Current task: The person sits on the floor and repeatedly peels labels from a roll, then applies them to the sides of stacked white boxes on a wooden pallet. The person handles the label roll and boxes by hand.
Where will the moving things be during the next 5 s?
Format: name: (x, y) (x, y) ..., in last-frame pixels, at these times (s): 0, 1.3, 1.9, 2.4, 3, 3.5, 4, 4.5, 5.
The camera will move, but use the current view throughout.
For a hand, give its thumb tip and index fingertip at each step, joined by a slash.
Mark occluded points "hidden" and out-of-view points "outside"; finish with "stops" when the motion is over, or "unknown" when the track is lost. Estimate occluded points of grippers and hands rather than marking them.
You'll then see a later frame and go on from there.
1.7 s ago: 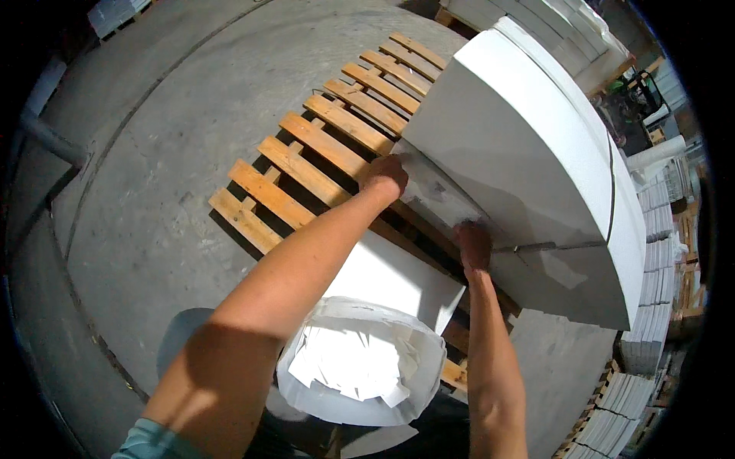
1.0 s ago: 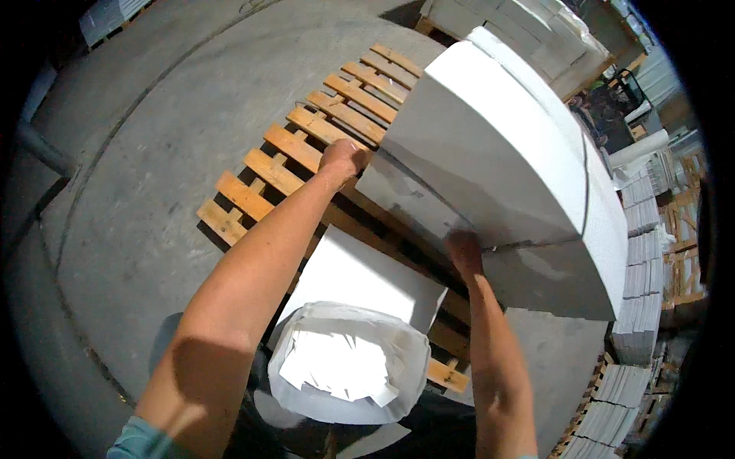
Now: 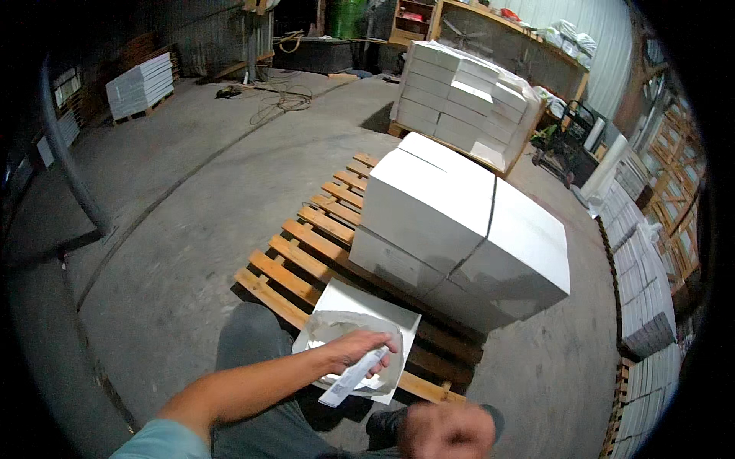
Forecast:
stack of white label strips: (354, 376) (341, 388) (335, 381) (332, 374) (332, 371) (331, 370) (330, 370) (328, 370) hidden
white printed label: hidden (369, 359) (373, 364) (373, 357) (374, 356) (370, 358) (385, 348) (367, 355) (369, 355)
left hand: (390, 333)/(397, 349) (386, 328)/(399, 348) (395, 338)/(400, 346) (392, 337)/(398, 340) (391, 341)/(391, 341) (390, 342)/(389, 343) (389, 345)/(383, 341) stops
right hand: (425, 434)/(410, 420) (403, 341)/(402, 344) (410, 336)/(404, 341) (413, 336)/(404, 337) (409, 340)/(403, 340) (402, 341)/(399, 343) (399, 344)/(398, 344) (405, 338)/(402, 336) (399, 339)/(397, 339)

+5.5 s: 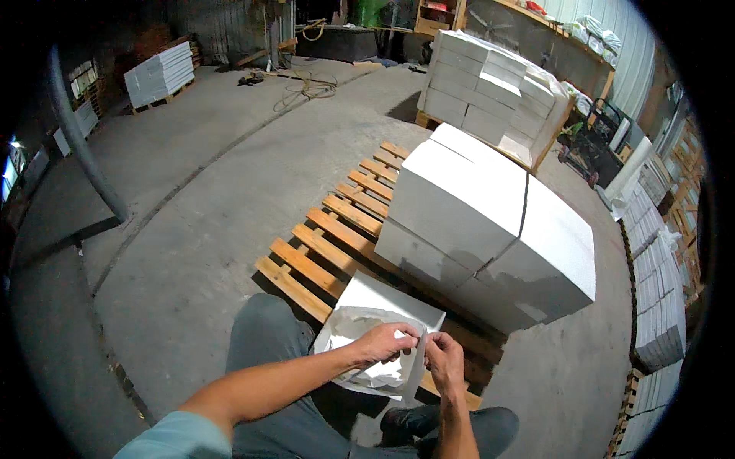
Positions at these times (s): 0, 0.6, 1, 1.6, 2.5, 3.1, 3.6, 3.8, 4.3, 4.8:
stack of white label strips: hidden hidden (374, 336) (393, 323) (385, 350) (414, 250) hidden hidden hidden hidden
white printed label: (418, 356) (414, 361) (481, 324) (452, 329) (450, 320) (442, 271) (438, 242) (436, 240) (442, 243) (450, 247)
left hand: (414, 339)/(417, 342) (408, 339)/(407, 341) (383, 326)/(380, 324) (410, 328)/(402, 329) (418, 324)/(414, 327) (419, 256)/(414, 255) (418, 227)/(404, 231) (414, 225)/(405, 230) (420, 227)/(414, 224) (406, 229)/(400, 231)
right hand: (426, 337)/(423, 341) (428, 335)/(427, 339) (515, 328)/(510, 328) (485, 326)/(487, 327) (492, 322)/(487, 322) (463, 284)/(459, 287) (457, 256)/(455, 258) (458, 253)/(457, 254) (459, 255)/(452, 262) (415, 228)/(416, 226)

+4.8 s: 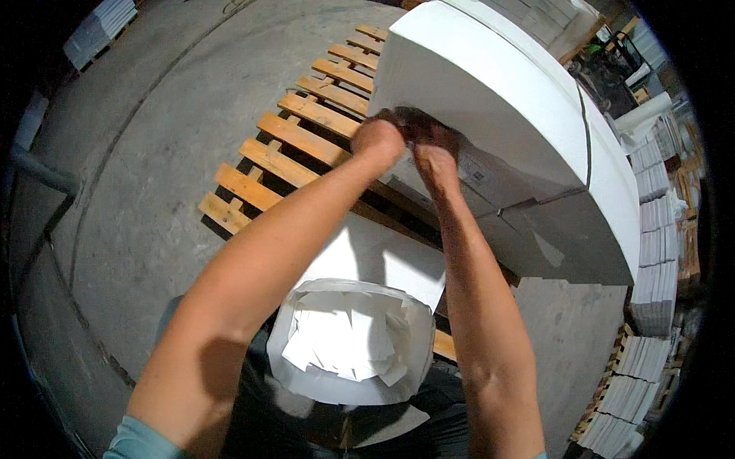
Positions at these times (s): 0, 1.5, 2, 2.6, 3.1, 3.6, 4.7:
stack of white label strips: hidden (361, 403) (360, 400) (346, 416) (331, 411) (326, 396) (331, 393)
white printed label: (462, 164) (474, 173) stops
left hand: (396, 136)/(385, 138) (415, 359)/(419, 370) (411, 344)/(421, 365) (414, 343)/(427, 368) (416, 349)/(424, 358) (419, 363)/(426, 351) (414, 368)/(415, 350)

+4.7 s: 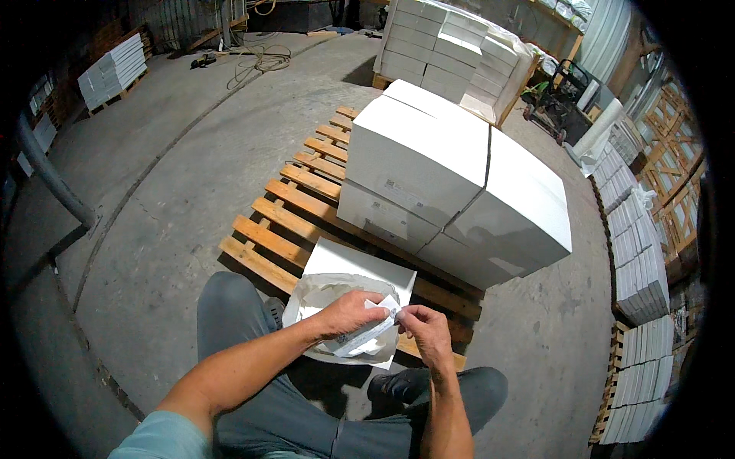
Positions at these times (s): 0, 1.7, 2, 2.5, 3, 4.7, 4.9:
stack of white label strips: (330, 343) (327, 342) (329, 332) (332, 315) (334, 300) (373, 254) (376, 236)
white printed label: (370, 328) (370, 332) (390, 322) (397, 345) (457, 294) (430, 266) (429, 245)
left hand: (385, 312)/(386, 309) (383, 302)/(386, 306) (385, 313)/(390, 312) (380, 309)/(380, 311) (346, 293)/(341, 299) (387, 260)/(384, 262) (387, 240)/(385, 241)
right hand: (401, 313)/(398, 315) (401, 307)/(399, 307) (395, 312)/(394, 313) (396, 309)/(395, 311) (488, 298)/(483, 298) (452, 276)/(450, 276) (450, 257)/(449, 259)

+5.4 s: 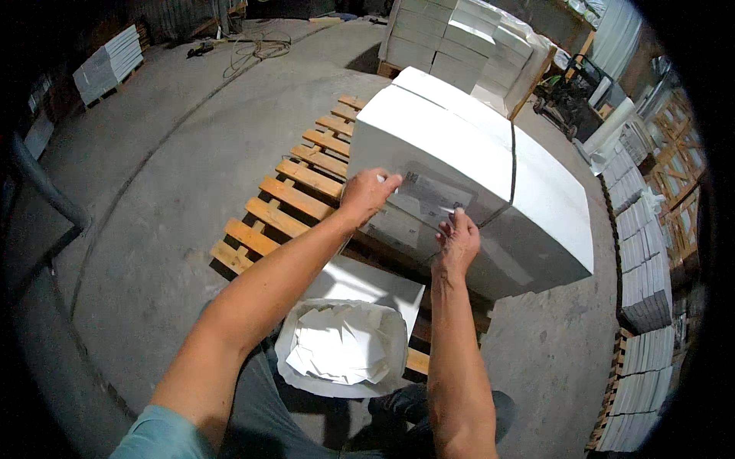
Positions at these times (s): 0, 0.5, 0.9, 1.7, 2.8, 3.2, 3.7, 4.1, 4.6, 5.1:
stack of white label strips: (381, 179) (386, 161) (388, 159) (342, 164) (343, 392) (336, 394) (346, 390) (345, 391) (342, 389) (349, 376)
white printed label: (434, 195) (431, 180) (431, 179) (432, 183) (431, 176) stops
white printed label: hidden hidden hidden hidden hidden (353, 378) (363, 366) (365, 370) (370, 364) (464, 349)
left hand: (400, 178)/(388, 189) (403, 162)/(391, 168) (403, 160)/(388, 169) (351, 168)/(345, 173) (382, 339)/(389, 361) (377, 328)/(393, 363) (382, 326)/(399, 351) (391, 347)/(398, 351) (387, 337)/(395, 345) (380, 321)/(394, 334)
right hand: (461, 210)/(458, 215) (458, 199)/(453, 205) (459, 196)/(450, 204) (385, 163)/(390, 171) (371, 371)/(378, 360) (388, 359)/(387, 357) (403, 347)/(399, 341) (407, 342)/(404, 341) (411, 339)/(406, 337) (444, 333)/(433, 333)

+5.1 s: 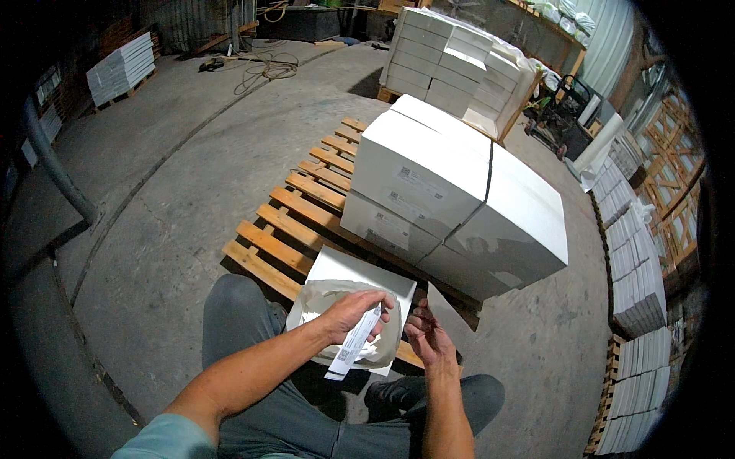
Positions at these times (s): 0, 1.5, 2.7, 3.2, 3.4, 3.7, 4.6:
stack of white label strips: (354, 342) (329, 346) (326, 341) hidden hidden hidden (343, 287)
white printed label: (450, 318) (364, 336) (361, 331) (364, 332) (362, 338) (366, 335) (454, 298)
left hand: (380, 293)/(391, 306) (386, 311)/(389, 313) (380, 306)/(381, 310) (386, 315)/(384, 312) (386, 312)/(384, 314) (385, 304)/(391, 311) (342, 292)/(339, 292)
right hand: (432, 304)/(424, 305) (399, 313)/(396, 314) (398, 313)/(398, 308) (395, 313)/(393, 314) (399, 312)/(397, 314) (397, 311)/(397, 314) (491, 301)/(486, 301)

